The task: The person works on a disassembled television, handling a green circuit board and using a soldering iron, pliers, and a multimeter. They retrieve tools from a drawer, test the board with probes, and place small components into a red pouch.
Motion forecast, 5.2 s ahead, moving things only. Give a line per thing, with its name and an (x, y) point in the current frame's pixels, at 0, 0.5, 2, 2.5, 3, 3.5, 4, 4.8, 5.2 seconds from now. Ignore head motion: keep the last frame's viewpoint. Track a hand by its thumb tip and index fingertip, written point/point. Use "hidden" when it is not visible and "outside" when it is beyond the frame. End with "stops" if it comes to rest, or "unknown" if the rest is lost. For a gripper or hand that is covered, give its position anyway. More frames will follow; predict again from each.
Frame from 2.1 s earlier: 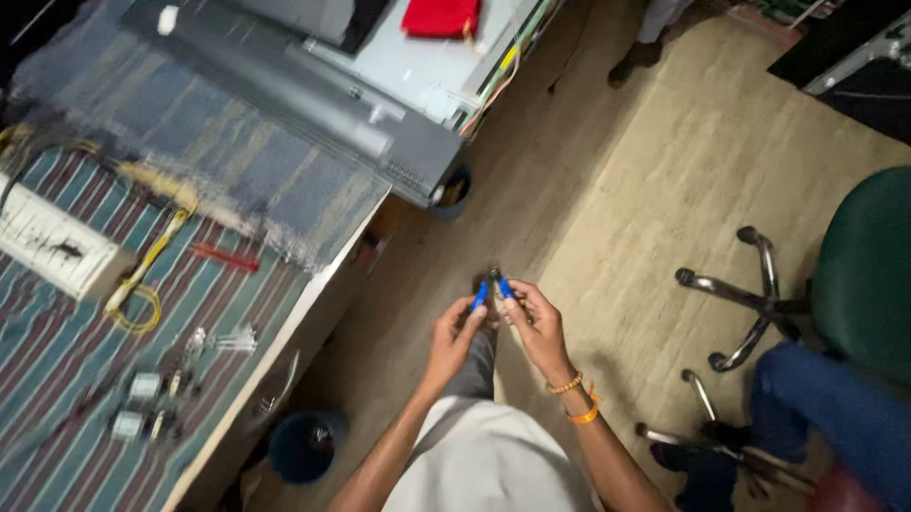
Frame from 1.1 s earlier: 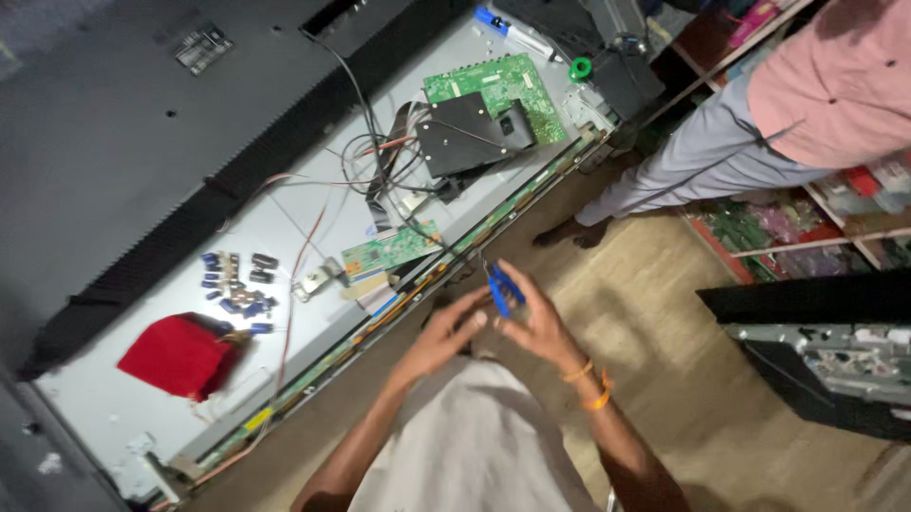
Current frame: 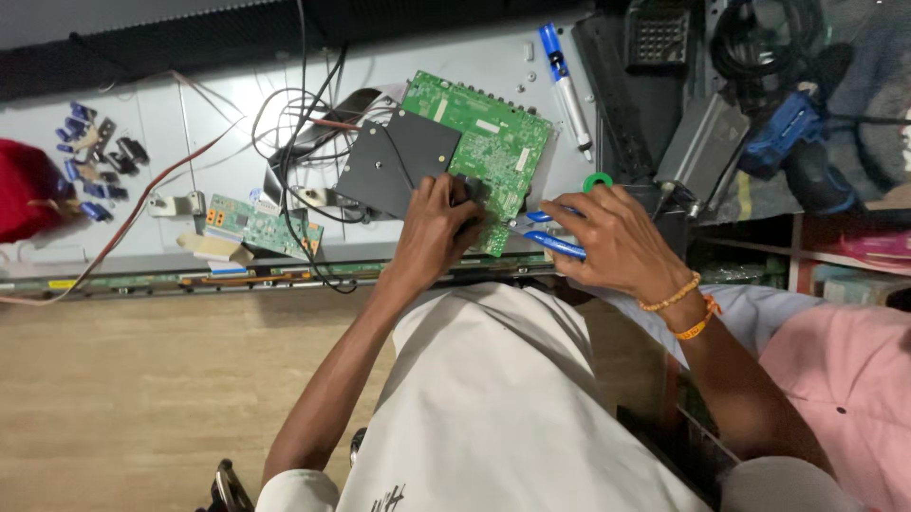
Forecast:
blue-handled cutting pliers: (545, 230) (536, 227) (522, 253) (383, 367) (385, 406) (526, 314) (549, 276) stops
left hand: (479, 234)/(481, 217) (480, 227)/(482, 214) (322, 313)/(317, 314) (298, 368)/(293, 371) (252, 337)/(249, 333) (421, 303)/(414, 296) (489, 261)/(480, 252) (455, 230)/(460, 217) (467, 246)/(463, 236)
right hand: (557, 256)/(546, 207) (551, 250)/(537, 201) (526, 262)/(520, 229) (399, 371)/(366, 347) (397, 412)/(372, 384) (522, 331)/(530, 291) (555, 297)/(559, 254) (547, 294)/(549, 251) (546, 290)/(551, 248)

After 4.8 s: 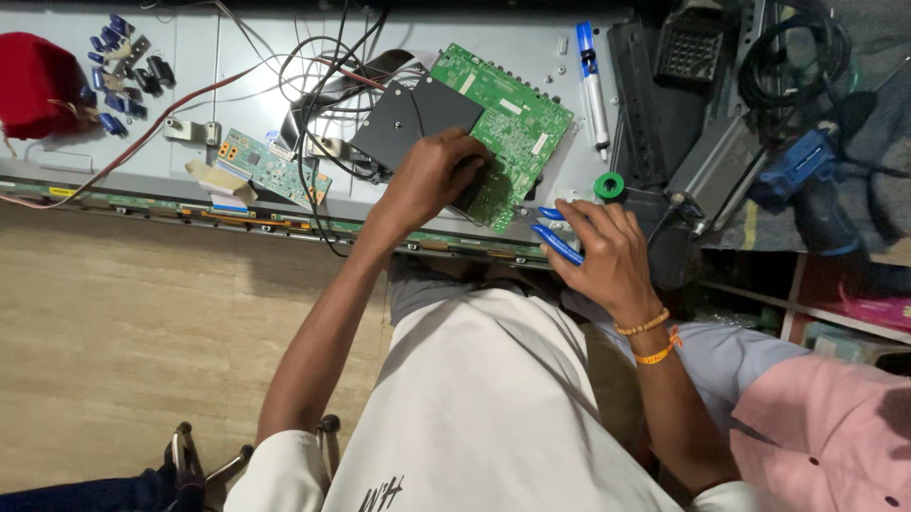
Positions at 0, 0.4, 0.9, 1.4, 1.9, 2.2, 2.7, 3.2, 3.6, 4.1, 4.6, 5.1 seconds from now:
blue-handled cutting pliers: (548, 226) (551, 225) (548, 225) (552, 224) (511, 261) (373, 367) (367, 389) (425, 366) (538, 309) (639, 227) (597, 155) (620, 213)
left hand: (477, 166)/(484, 156) (483, 188)/(482, 176) (514, 204)/(517, 196) (515, 198)/(517, 189) (325, 294)/(319, 294) (292, 285)/(281, 280) (317, 331)/(310, 327) (372, 335)/(374, 339) (404, 303)/(402, 310) (407, 318)/(405, 319) (424, 321)/(415, 319) (375, 315)/(374, 316)
right hand: (549, 247)/(560, 205) (549, 242)/(563, 203) (550, 242)/(558, 207) (555, 238)/(562, 208) (505, 272)/(512, 235) (390, 373)/(371, 337) (389, 396)/(366, 362) (433, 381)/(425, 336) (523, 322)/(543, 274) (611, 232)/(654, 197) (583, 172)/(609, 136) (536, 245)/(545, 229)

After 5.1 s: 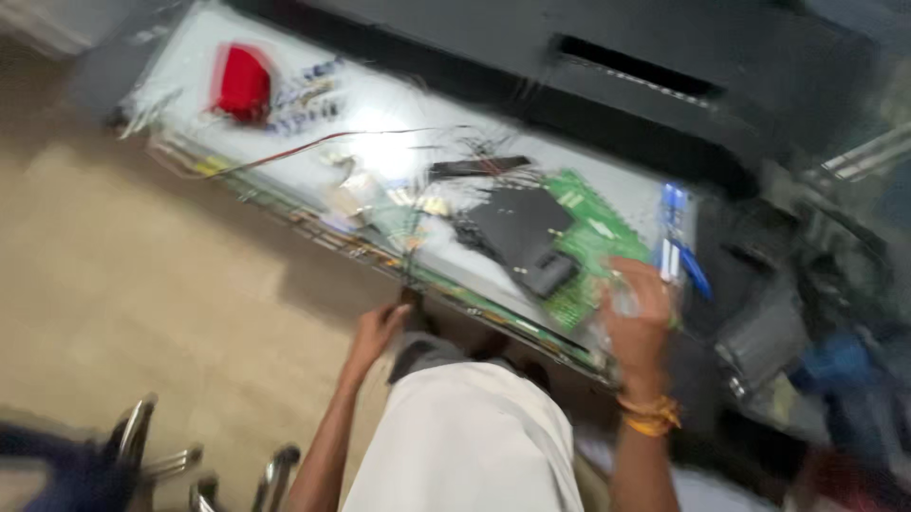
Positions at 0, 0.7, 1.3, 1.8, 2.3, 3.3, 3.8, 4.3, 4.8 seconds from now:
left hand: (409, 308)/(404, 309) (365, 358)/(370, 367) (151, 291)/(164, 293) (7, 209)/(23, 214) outside outside outside outside outside
right hand: (599, 282)/(614, 270) (513, 306)/(512, 292) (101, 225)/(101, 211) outside outside outside outside outside outside

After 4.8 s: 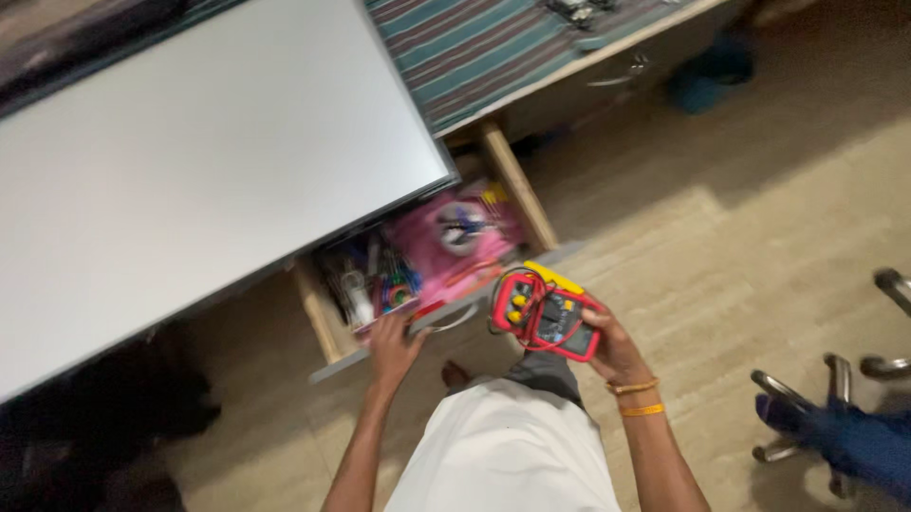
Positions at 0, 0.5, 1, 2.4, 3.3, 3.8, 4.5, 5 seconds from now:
wooden tool drawer with grey front: (424, 263) (393, 236) hidden hidden hidden hidden hidden hidden
red digital multimeter: (548, 316) (779, 280) outside outside outside outside outside outside
yellow test probe with black lead: (552, 277) (649, 344) hidden hidden hidden hidden hidden hidden
yellow test probe with red lead: (555, 279) (673, 316) hidden hidden hidden hidden hidden hidden
left hand: (432, 333)/(416, 320) (638, 300)/(635, 284) outside outside outside outside outside outside
right hand: (583, 312)/(560, 291) (752, 288)/(775, 272) outside outside outside outside outside outside

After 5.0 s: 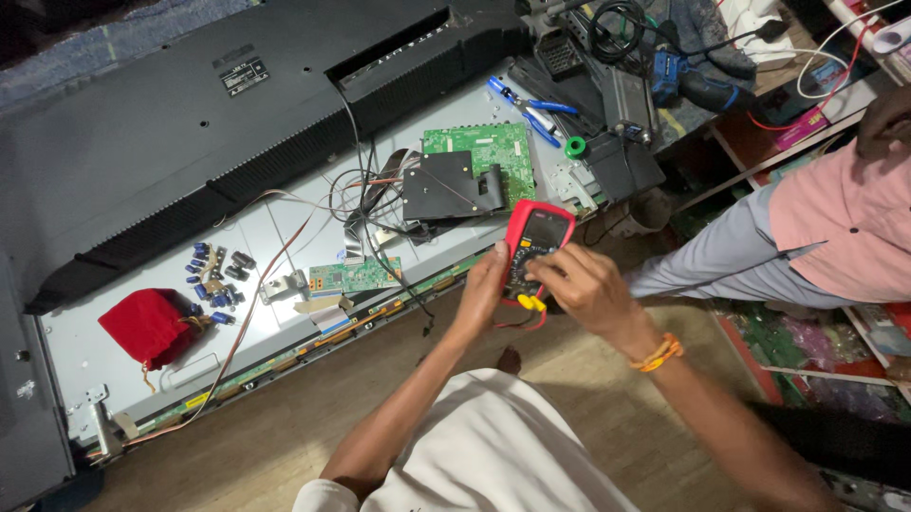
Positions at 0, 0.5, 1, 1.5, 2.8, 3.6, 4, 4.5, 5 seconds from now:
green TV main circuit board: (474, 168) (474, 168) (474, 168) (474, 168) (474, 168) (474, 168) (474, 168) (474, 168) (488, 138)
red digital multimeter: (535, 253) (536, 238) (548, 245) (637, 259) (749, 176) outside outside stops
yellow test probe with black lead: hidden hidden hidden hidden (460, 296) hidden hidden (455, 198) (465, 219)
left hand: (500, 242)/(525, 257) (502, 246)/(518, 257) (511, 247)/(534, 257) (593, 289)/(579, 258) (522, 309)/(521, 307) (528, 243)/(542, 231) (519, 214)/(531, 201) (527, 194)/(542, 170) (537, 215)/(552, 195)
right hand: (538, 280)/(529, 264) (535, 251)/(543, 245) (550, 257)/(563, 249) (646, 284)/(652, 247) (813, 152)/(763, 136) outside outside (476, 146)/(462, 122) (489, 191)/(474, 175)

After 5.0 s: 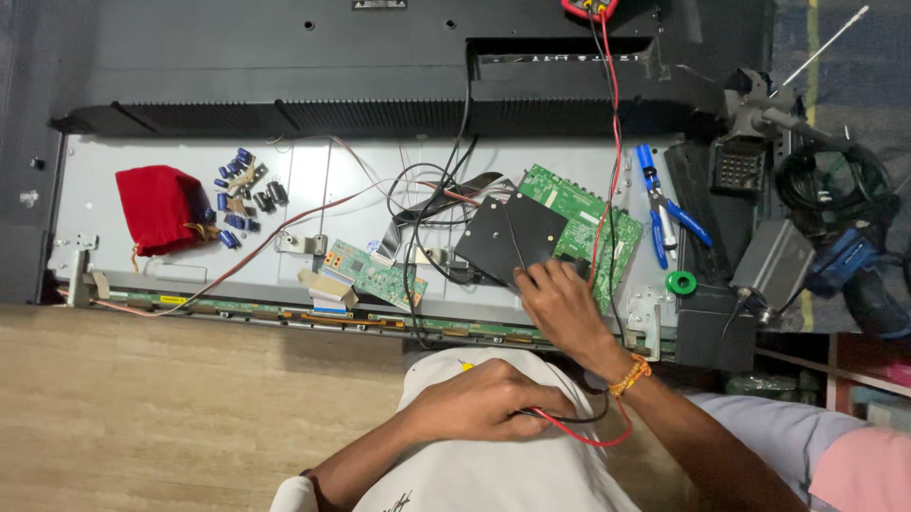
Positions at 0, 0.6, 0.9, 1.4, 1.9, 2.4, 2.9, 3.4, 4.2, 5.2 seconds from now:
green TV main circuit board: (562, 235) (565, 199) (597, 181) (580, 172) (568, 180) stops
yellow test probe with black lead: (467, 367) hidden hidden hidden hidden hidden (515, 345) (546, 339) (451, 282) (425, 264)
yellow test probe with red lead: hidden hidden hidden hidden hidden hidden (525, 342) (558, 342) (567, 299) (698, 171)
left hand: (537, 427)/(568, 412) (529, 424)/(566, 409) (530, 420)/(561, 403) (548, 365)/(569, 348) (541, 360)/(563, 346) (539, 369)/(559, 353) (583, 443)/(619, 439) (539, 354)/(575, 290) (472, 276)/(472, 258) (445, 256)/(455, 261)
right hand: (525, 297)/(520, 271) (571, 190)/(578, 168) (616, 135)/(615, 122) (594, 106)/(591, 95) (586, 120)/(577, 111) (605, 151)/(595, 137) (534, 397)/(515, 359) (562, 338)/(560, 322) (567, 306)/(572, 284) (683, 138)/(679, 141)

